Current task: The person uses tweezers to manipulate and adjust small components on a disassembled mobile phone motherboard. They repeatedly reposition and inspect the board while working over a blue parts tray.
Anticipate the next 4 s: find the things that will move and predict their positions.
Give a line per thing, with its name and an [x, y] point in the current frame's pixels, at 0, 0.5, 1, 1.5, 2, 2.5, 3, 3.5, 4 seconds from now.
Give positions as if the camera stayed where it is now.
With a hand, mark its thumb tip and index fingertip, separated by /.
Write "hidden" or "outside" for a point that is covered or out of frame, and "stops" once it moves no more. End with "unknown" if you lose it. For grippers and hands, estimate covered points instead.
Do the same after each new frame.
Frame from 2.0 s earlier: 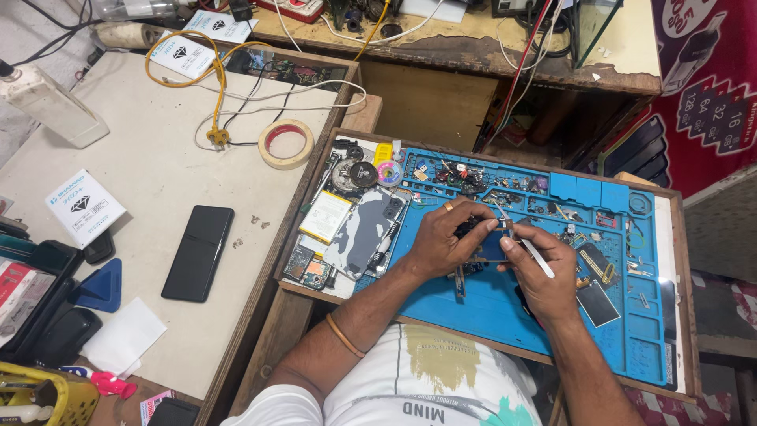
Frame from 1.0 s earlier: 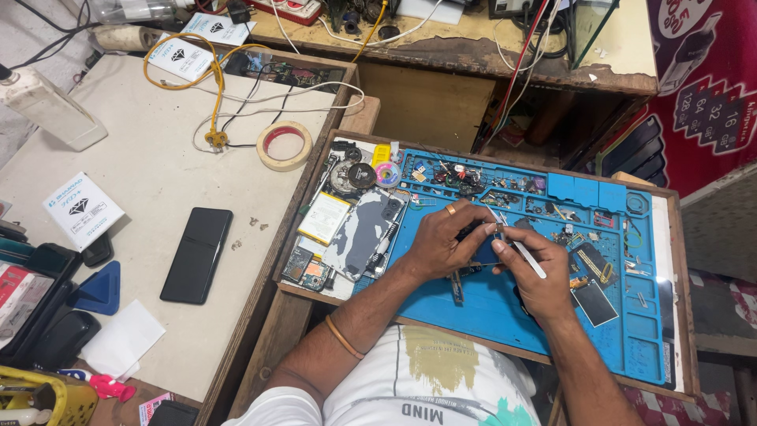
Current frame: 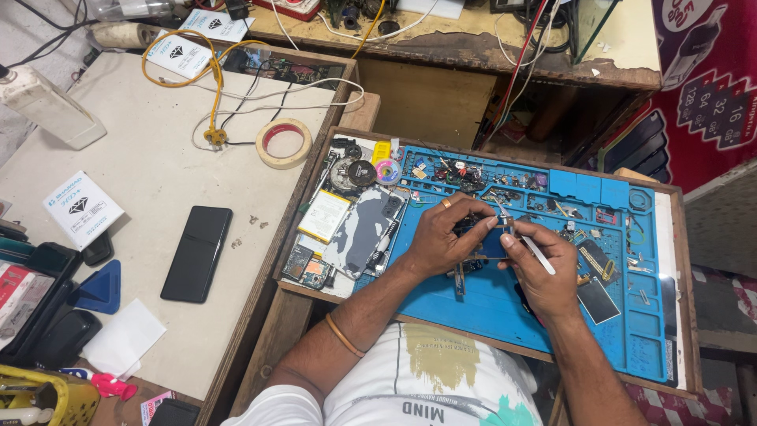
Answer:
blue phone motherboard: [486, 243] [488, 242] [504, 228] [493, 241] [493, 243] [491, 244] [490, 244] [491, 246] [503, 245]
silver tweezers: [528, 241] [527, 242] [550, 235] [545, 235] [549, 238] [547, 240] [540, 238] [538, 240] [546, 237]
left hand: [493, 223]/[492, 214] [492, 223]/[491, 217] [492, 224]/[495, 195] [483, 216]/[491, 207] [485, 215]/[487, 209] [484, 215]/[486, 209] [484, 215]/[487, 211] [487, 218]/[486, 212] [491, 220]/[495, 212]
right hand: [506, 239]/[502, 223] [506, 240]/[502, 226] [533, 227]/[529, 215] [526, 231]/[524, 220] [526, 235]/[530, 225] [525, 236]/[527, 227] [520, 239]/[520, 226] [520, 239]/[520, 231] [529, 232]/[528, 224]

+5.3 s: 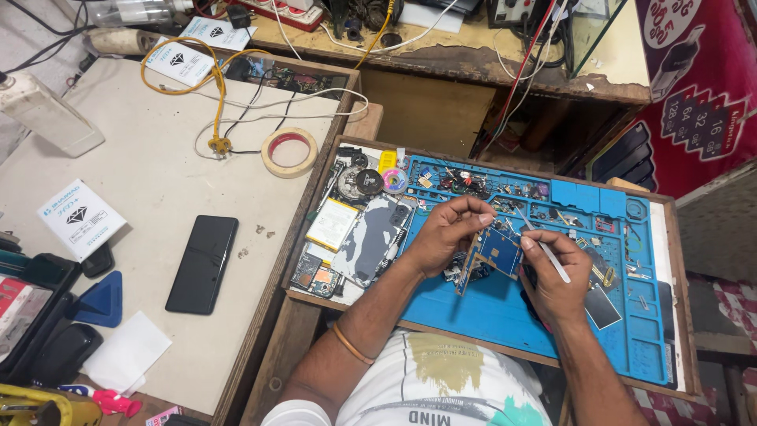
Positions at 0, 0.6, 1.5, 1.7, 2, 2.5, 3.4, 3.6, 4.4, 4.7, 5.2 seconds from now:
blue phone motherboard: [499, 251] [497, 254] [499, 251] [504, 250] [504, 253] [499, 253] [497, 236] [508, 236] stops
silver tweezers: [543, 245] [543, 246] [547, 244] [552, 245] [552, 245] [552, 247] [540, 255] [553, 252] [557, 255] [554, 253] [552, 251]
left hand: [488, 217]/[494, 216] [487, 221]/[494, 219] [488, 218]/[500, 218] [486, 218]/[511, 232] [494, 229]/[511, 239] [496, 229]/[502, 240] [488, 221]/[491, 206] [499, 235]/[497, 208] [490, 227]/[492, 213] [489, 226]/[490, 214] [495, 228]/[496, 208]

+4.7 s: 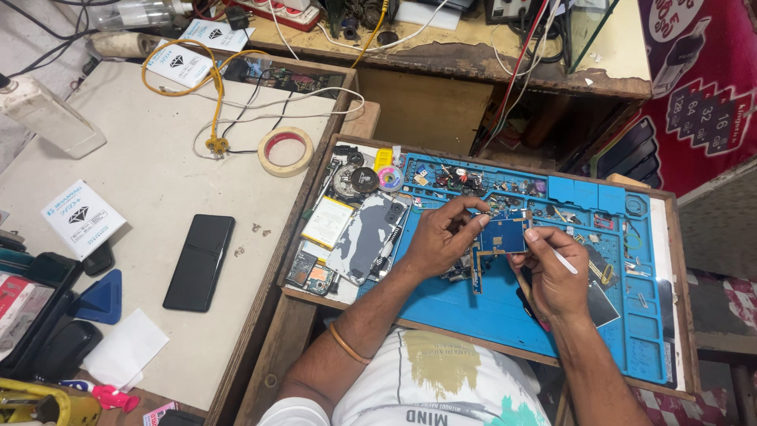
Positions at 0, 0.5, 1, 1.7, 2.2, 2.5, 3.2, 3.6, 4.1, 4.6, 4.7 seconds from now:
silver tweezers: [551, 248] [549, 247] [548, 247] stops
right hand: [531, 235]/[523, 236] [530, 235]/[521, 235] [529, 236]/[520, 237] [523, 238]/[515, 238] [518, 242]/[512, 236] [517, 242]/[512, 237] [517, 242]/[513, 238] [515, 243]/[513, 237] [516, 243]/[513, 237] stops

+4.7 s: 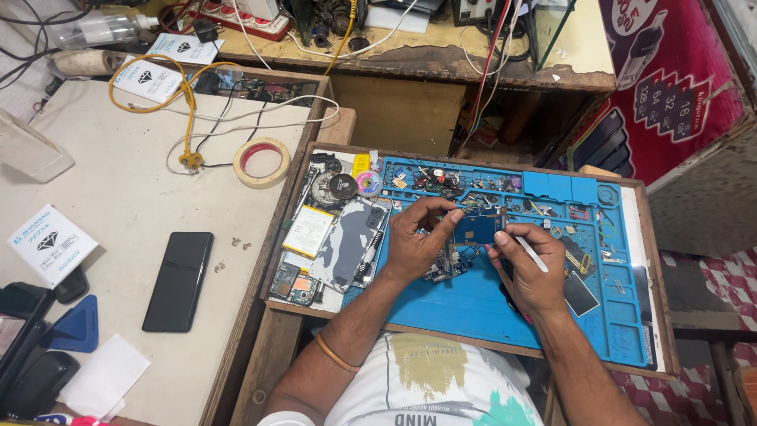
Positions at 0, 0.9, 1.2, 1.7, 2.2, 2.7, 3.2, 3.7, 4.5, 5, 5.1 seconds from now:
blue phone motherboard: [475, 228] [472, 247] [471, 248] [468, 248] [466, 251] [468, 250] [473, 251] [468, 262] stops
left hand: [458, 216]/[455, 209] [461, 221]/[465, 218] [460, 220]/[466, 216] [458, 220]/[464, 217] [459, 223]/[465, 220] [459, 222]/[465, 219] [469, 234]/[462, 225] [477, 246]/[478, 237] stops
right hand: [500, 238]/[498, 233] [503, 240]/[504, 230] [502, 241]/[506, 232] [498, 240]/[501, 231] [492, 243]/[493, 236] [493, 242]/[494, 232] [505, 237]/[502, 229] [490, 246]/[490, 235] stops

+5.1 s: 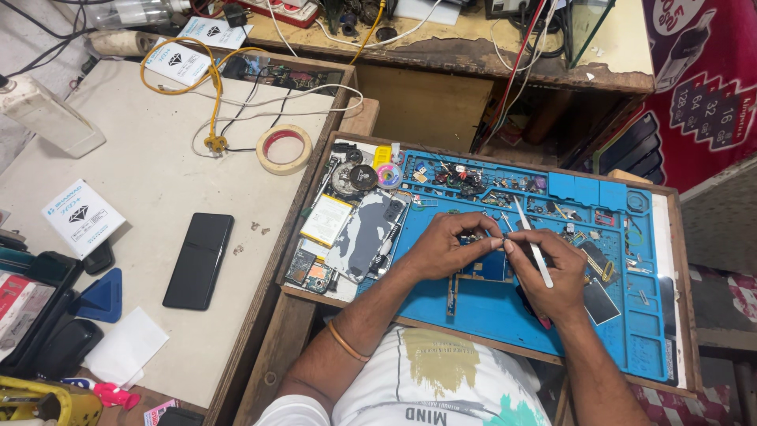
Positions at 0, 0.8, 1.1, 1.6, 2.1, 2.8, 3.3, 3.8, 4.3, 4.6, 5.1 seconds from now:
blue phone motherboard: [485, 263] [484, 235] [501, 225] [515, 217] [469, 207] [455, 207] [457, 208] [464, 207] [467, 205] [471, 210] [479, 212]
silver tweezers: [533, 244] [522, 256] [549, 253] [562, 242] [530, 252] [518, 250] [499, 256] [499, 247] [508, 260] [507, 250] [507, 259]
left hand: [497, 244]/[498, 238] [480, 214]/[480, 205] [480, 217]/[482, 193] [487, 219]/[489, 195] [437, 203]/[484, 177] [413, 183]/[490, 189] [419, 188]/[490, 192] [432, 202]/[485, 181] [449, 222]/[478, 175] [452, 221]/[487, 179] [462, 230]/[495, 184]
right hand: [508, 246]/[511, 235] [503, 251]/[499, 247] [527, 242]/[520, 243] [542, 237]/[545, 233] [511, 259]/[513, 240] [522, 261]/[519, 241] [500, 266]/[494, 249] [504, 262]/[500, 244] [502, 266]/[497, 248] [510, 259]/[508, 243] [502, 262]/[501, 245]

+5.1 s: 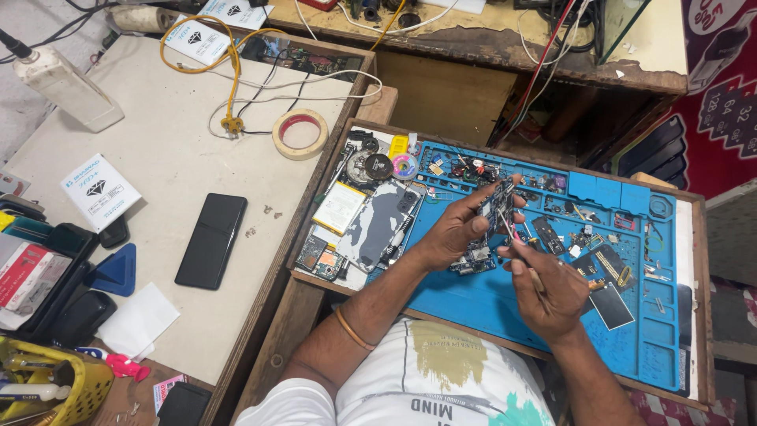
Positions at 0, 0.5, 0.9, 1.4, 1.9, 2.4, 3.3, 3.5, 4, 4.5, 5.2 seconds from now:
blue phone motherboard: [497, 207] [494, 206] [485, 201] [498, 210] [504, 227] [504, 220] [501, 217] [500, 221] [502, 220] [488, 203] [479, 194]
silver tweezers: [523, 256] [515, 254] [523, 251] [546, 264] [560, 266] [562, 268] [543, 275] [545, 274] [550, 273] [565, 271] [547, 266]
left hand: [479, 224]/[514, 179] [467, 214]/[509, 178] [459, 193]/[505, 187] [458, 187]/[517, 209] [483, 208]/[520, 231] [473, 202]/[525, 224] [483, 237]/[523, 193] [483, 251]/[521, 193] [499, 263]/[517, 186] [456, 208]/[500, 164] [449, 179]/[486, 156]
right hand: [517, 258]/[517, 241] [510, 262]/[509, 246] [521, 262]/[521, 246] [524, 251]/[526, 241] [535, 249]/[538, 244] [533, 251]/[537, 244] [520, 255]/[525, 248] [522, 254]/[527, 246] [527, 252]/[532, 244] [545, 248]/[550, 239] [532, 251]/[535, 234]

